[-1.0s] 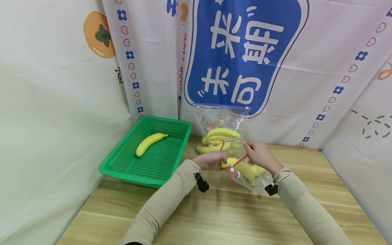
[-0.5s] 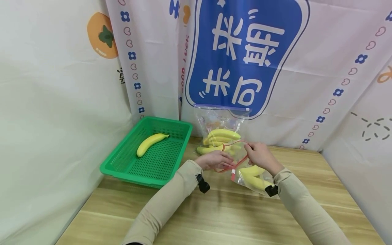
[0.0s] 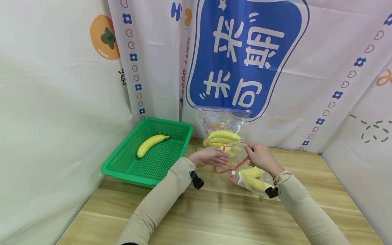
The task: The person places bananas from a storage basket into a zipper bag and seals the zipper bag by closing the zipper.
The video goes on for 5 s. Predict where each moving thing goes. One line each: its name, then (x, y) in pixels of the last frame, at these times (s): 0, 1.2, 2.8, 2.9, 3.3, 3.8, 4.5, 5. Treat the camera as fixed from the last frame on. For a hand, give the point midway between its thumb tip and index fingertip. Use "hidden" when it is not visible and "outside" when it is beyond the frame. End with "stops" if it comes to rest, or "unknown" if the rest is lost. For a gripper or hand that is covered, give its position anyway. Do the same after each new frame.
yellow banana: (151, 143) (151, 143) (151, 143) (151, 143) (159, 141) (161, 145) (163, 145) (172, 135)
left hand: (221, 155) (167, 136) unknown

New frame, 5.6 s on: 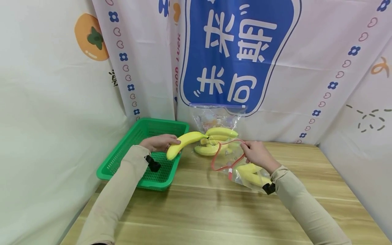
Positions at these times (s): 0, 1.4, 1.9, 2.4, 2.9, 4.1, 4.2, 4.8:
yellow banana: (183, 141) (223, 159) (230, 160) (237, 164) (249, 172) (252, 167) (253, 167) (256, 168)
left hand: (176, 143) (211, 158) (218, 158) (223, 158) (224, 159) (217, 153) (218, 158) (224, 154)

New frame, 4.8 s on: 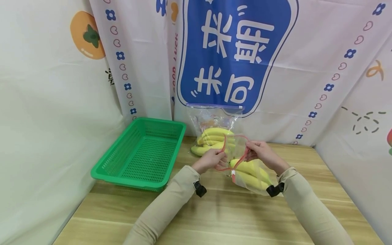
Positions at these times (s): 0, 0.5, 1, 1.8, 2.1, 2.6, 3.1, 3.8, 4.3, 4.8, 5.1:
clear zipper bag with red seal: (246, 167) (244, 165) (239, 163) (235, 167) (236, 167) (242, 167) (241, 164) (233, 160) (232, 160) stops
yellow banana: (252, 169) (253, 170) (249, 173) (246, 180) (250, 182) (255, 182) (248, 188) (228, 186) stops
yellow banana: (251, 181) (249, 182) (241, 187) (233, 189) (235, 189) (236, 186) (227, 176) (212, 167) stops
left hand: (221, 155) (224, 146) (223, 141) (219, 141) (210, 140) (216, 174) (206, 151) (196, 133) (195, 129) (198, 129) (199, 129)
right hand: (239, 148) (240, 145) (237, 124) (232, 130) (238, 128) (251, 127) (262, 127) (262, 134) (262, 131) (227, 130) (213, 130)

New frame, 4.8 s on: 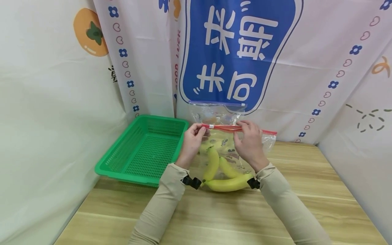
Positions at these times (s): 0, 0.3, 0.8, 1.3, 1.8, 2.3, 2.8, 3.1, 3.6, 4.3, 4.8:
right hand: (230, 127) (215, 128) (207, 129) (207, 131) (213, 132) (220, 135) (227, 137) (231, 137) (238, 137) (247, 137) (256, 137)

